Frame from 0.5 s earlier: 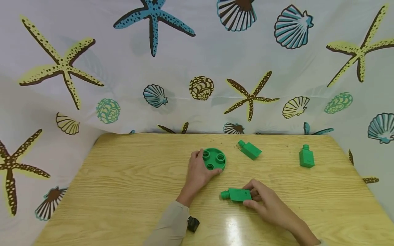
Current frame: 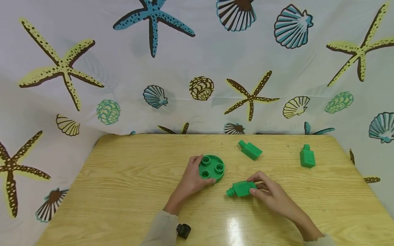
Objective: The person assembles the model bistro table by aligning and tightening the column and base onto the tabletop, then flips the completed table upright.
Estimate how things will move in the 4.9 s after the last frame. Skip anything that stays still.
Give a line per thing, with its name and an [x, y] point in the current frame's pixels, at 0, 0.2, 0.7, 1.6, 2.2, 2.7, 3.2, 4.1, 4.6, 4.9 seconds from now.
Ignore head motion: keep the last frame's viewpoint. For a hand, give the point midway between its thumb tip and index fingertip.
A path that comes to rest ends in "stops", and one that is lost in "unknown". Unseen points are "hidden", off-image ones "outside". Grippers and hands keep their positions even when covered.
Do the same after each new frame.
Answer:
green leg with threaded tip: [243, 189] [245, 183] [244, 167] [223, 163] [221, 168] [220, 170] [219, 172] [217, 172] [216, 171] [214, 172]
right hand: [233, 179] [234, 173] [232, 159] [214, 155] [209, 159] [208, 162] [210, 163] [210, 166] [204, 163] [202, 165]

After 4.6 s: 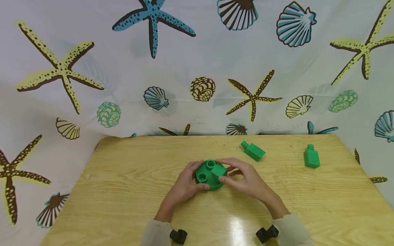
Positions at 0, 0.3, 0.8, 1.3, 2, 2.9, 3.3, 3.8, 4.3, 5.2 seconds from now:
right hand: [206, 165] [204, 166] [205, 164] [201, 161] [208, 160] [216, 163] [213, 166] [211, 167] [209, 169] [218, 158]

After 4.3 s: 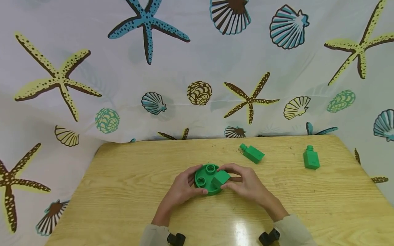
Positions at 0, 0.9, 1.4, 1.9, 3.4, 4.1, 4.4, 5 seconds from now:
green round top with three sockets: [210, 180] [210, 179] [210, 178] [214, 177] [215, 174] stops
green leg with threaded tip: [220, 180] [219, 180] [220, 180] [220, 180] [208, 176] [205, 172] stops
green leg with threaded tip: [252, 154] [252, 154] [252, 154] [253, 154] [254, 158] [253, 161] [246, 162] [235, 167]
left hand: [195, 172] [192, 168] [210, 171] [210, 172] [200, 169] [197, 165] stops
right hand: [208, 172] [216, 161] [239, 146] [241, 151] [242, 150] [242, 150] [235, 154] [225, 160]

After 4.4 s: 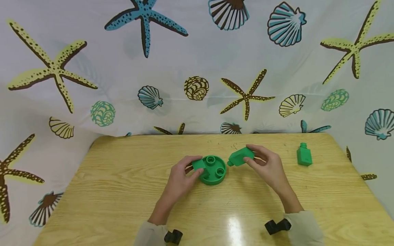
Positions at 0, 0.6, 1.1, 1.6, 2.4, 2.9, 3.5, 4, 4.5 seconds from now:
green leg with threaded tip: [241, 157] [230, 162] [227, 164] [226, 164] [224, 166] [221, 168] [219, 168] stops
right hand: [231, 150] [221, 155] [216, 158] [214, 158] [212, 160] [212, 160] [207, 162] [206, 159] [204, 158]

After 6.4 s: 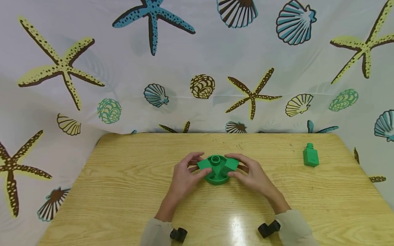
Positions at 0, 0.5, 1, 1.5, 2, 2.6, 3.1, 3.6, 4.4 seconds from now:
green leg with threaded tip: [206, 167] [206, 167] [206, 167] [206, 168] [206, 168] [205, 168] [205, 165] [208, 154] [211, 150]
green leg with threaded tip: [230, 167] [229, 168] [229, 168] [230, 168] [230, 168] [231, 167] [227, 176] [217, 175] [210, 170]
green leg with threaded tip: [311, 155] [311, 155] [311, 155] [311, 155] [311, 155] [311, 155] [311, 155] [311, 151] [298, 149]
left hand: [198, 159] [198, 161] [197, 160] [207, 160] [222, 163] [223, 160] [221, 170] [212, 168] [203, 164]
right hand: [214, 160] [215, 162] [214, 161] [235, 150] [272, 142] [295, 150] [291, 155] [292, 150] [281, 145]

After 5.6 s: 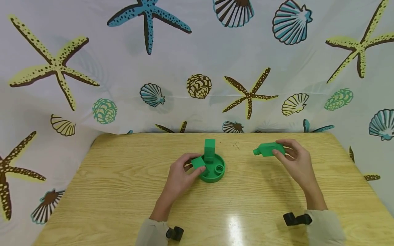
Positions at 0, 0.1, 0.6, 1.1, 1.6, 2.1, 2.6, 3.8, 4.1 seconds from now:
green leg with threaded tip: [270, 150] [267, 149] [255, 153] [240, 157] [230, 161] [227, 162] [227, 162] [223, 166] [221, 166]
right hand: [257, 144] [255, 143] [242, 146] [230, 149] [220, 154] [215, 156] [215, 157] stops

